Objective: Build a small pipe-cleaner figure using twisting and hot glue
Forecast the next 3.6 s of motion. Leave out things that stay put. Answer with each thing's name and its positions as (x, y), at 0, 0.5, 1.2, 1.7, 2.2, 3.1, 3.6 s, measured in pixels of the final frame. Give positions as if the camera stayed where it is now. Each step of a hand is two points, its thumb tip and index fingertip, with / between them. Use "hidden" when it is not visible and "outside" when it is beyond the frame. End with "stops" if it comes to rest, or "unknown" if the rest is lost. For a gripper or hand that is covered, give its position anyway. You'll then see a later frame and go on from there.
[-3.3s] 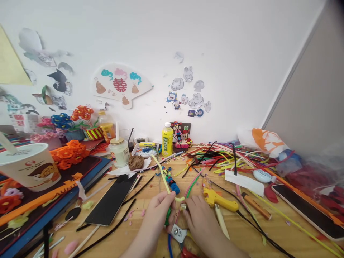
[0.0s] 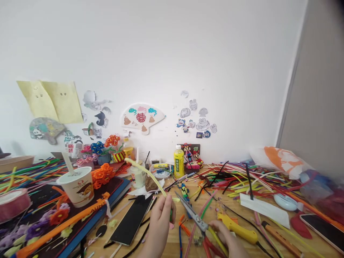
red and yellow handled scissors: hidden hidden (214, 228) (213, 226) (213, 226) (208, 229) (208, 233)
pale yellow pipe cleaner: (152, 177) (165, 174) (177, 178) (178, 182) (180, 183) (177, 189) (168, 195)
small green pipe-cleaner piece: (171, 215) (180, 203) (186, 218) (186, 220) (187, 221) hidden hidden
left hand: (171, 195)/(172, 212) (180, 181)/(183, 197) (190, 198)/(189, 212) (190, 198)/(189, 214) (192, 200)/(190, 216) (180, 215)/(184, 215) (185, 216)/(187, 216)

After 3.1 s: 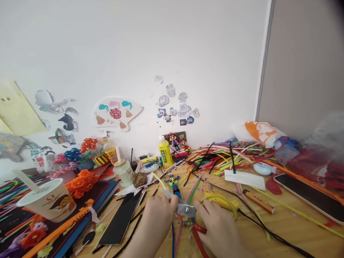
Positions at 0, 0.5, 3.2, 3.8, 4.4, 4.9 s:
red and yellow handled scissors: (191, 213) (193, 217) (240, 190) stops
pale yellow pipe cleaner: (161, 182) (152, 189) (152, 197) (170, 192) (160, 174) (179, 192)
left hand: (165, 206)/(170, 205) (171, 206)/(174, 205) (153, 219)/(154, 224) (175, 235)/(180, 232) (182, 205)/(184, 209) (172, 193)/(178, 187)
right hand: (203, 223)/(193, 205) (203, 227)/(196, 214) (200, 203)/(194, 204) (182, 232)/(185, 242) (189, 200)/(194, 215) (179, 192)/(183, 199)

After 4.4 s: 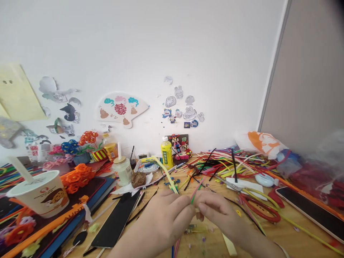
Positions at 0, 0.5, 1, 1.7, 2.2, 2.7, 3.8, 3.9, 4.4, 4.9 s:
pale yellow pipe cleaner: (168, 175) (188, 196) (189, 192) hidden hidden (183, 191) (171, 254) (172, 254) (185, 188) (186, 189)
left hand: (190, 210)/(191, 215) (180, 196)/(187, 190) (181, 196)/(185, 202) (182, 196)/(183, 207) (188, 194)/(188, 207) (188, 195)/(188, 210) (186, 193)/(186, 206) (187, 194)/(188, 206) (184, 191)/(188, 197) (185, 191)/(188, 199)
right hand: (199, 205)/(202, 222) (190, 196)/(192, 203) (189, 188)/(191, 198) (187, 189)/(185, 195) (191, 193)/(186, 194) (194, 198)/(185, 199) (186, 191)/(186, 194) (186, 190)/(186, 192) (191, 189)/(186, 188) (189, 191)/(189, 197)

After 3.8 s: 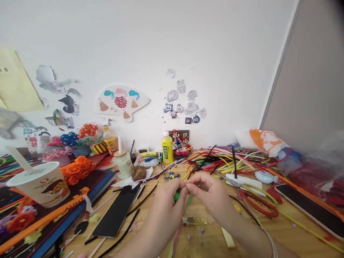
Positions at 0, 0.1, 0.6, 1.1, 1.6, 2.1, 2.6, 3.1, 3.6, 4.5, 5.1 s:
pale yellow pipe cleaner: (172, 245) (173, 245) (186, 182) (187, 183) (189, 184) (164, 245) (176, 239) (173, 241) (172, 244) (169, 250) (154, 252)
small green pipe-cleaner piece: (176, 196) (177, 196) (175, 193) (176, 196) (179, 201) (174, 194) (177, 197) (175, 196) (175, 197) (176, 199) (163, 205)
left hand: (187, 187)/(187, 200) (188, 188)/(189, 199) (185, 185)/(188, 191) (186, 185)/(189, 193) (188, 190)/(190, 199) (189, 184)/(188, 197) (191, 187)/(190, 198) (189, 184)/(188, 199) (189, 185)/(187, 198) (187, 188)/(188, 200) (176, 197)/(177, 203)
right hand: (187, 185)/(187, 187) (188, 184)/(187, 186) (192, 183)/(187, 182) (190, 185)/(189, 191) (192, 185)/(192, 196) (188, 182)/(184, 186) (191, 183)/(187, 187) (187, 181)/(186, 186) (187, 185)/(185, 186) (187, 185)/(185, 186) (189, 212)/(184, 201)

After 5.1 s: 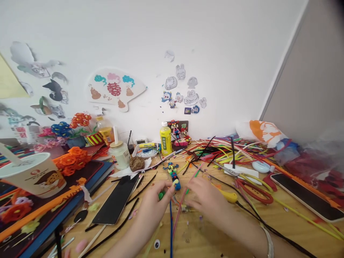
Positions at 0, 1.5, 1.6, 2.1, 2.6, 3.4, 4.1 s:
pale yellow pipe cleaner: (154, 239) (182, 198) (182, 199) (184, 202) (182, 200) (180, 199) (185, 204)
translucent yellow lighter: (187, 208) (191, 199) (192, 198) (190, 199) (190, 200) (185, 203) (190, 200)
left hand: (175, 187)/(176, 193) (175, 206)/(182, 203) (175, 206)/(182, 203) (176, 209)/(183, 206) (175, 207)/(180, 207) (175, 206)/(179, 208) (176, 211)/(181, 209)
right hand: (187, 201)/(182, 190) (193, 196)/(198, 208) (193, 196)/(198, 208) (191, 197)/(196, 209) (191, 198)/(196, 209) (186, 204)/(189, 215) (191, 199)/(194, 206)

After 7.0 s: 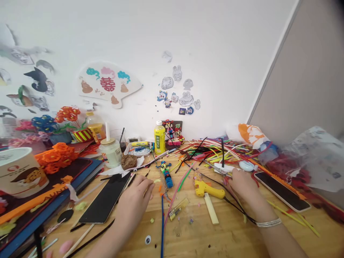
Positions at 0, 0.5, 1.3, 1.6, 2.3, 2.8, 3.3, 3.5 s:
red and yellow handled scissors: (227, 174) (230, 176) (179, 197) (178, 197) (166, 183) (154, 184) (159, 179) (190, 165)
pale yellow pipe cleaner: (157, 181) (149, 174) (155, 179) (161, 182) (145, 176) (154, 195) (164, 216) (164, 216)
small green pipe-cleaner piece: hidden (139, 188) (141, 192) (146, 197) hidden hidden hidden (142, 188)
left hand: (153, 184)/(153, 187) (150, 178)/(151, 184) (152, 182)/(156, 185) (158, 187)/(163, 191) (141, 177)/(141, 179) (135, 182)/(139, 183) (143, 180)/(142, 185) (150, 181)/(152, 186)
right hand: (230, 176)/(230, 173) (233, 179)/(230, 168) (186, 202)/(184, 187) (184, 202)/(183, 188) (174, 189)/(174, 177) (169, 183)/(163, 176) (176, 175)/(172, 170) (199, 166)/(199, 161)

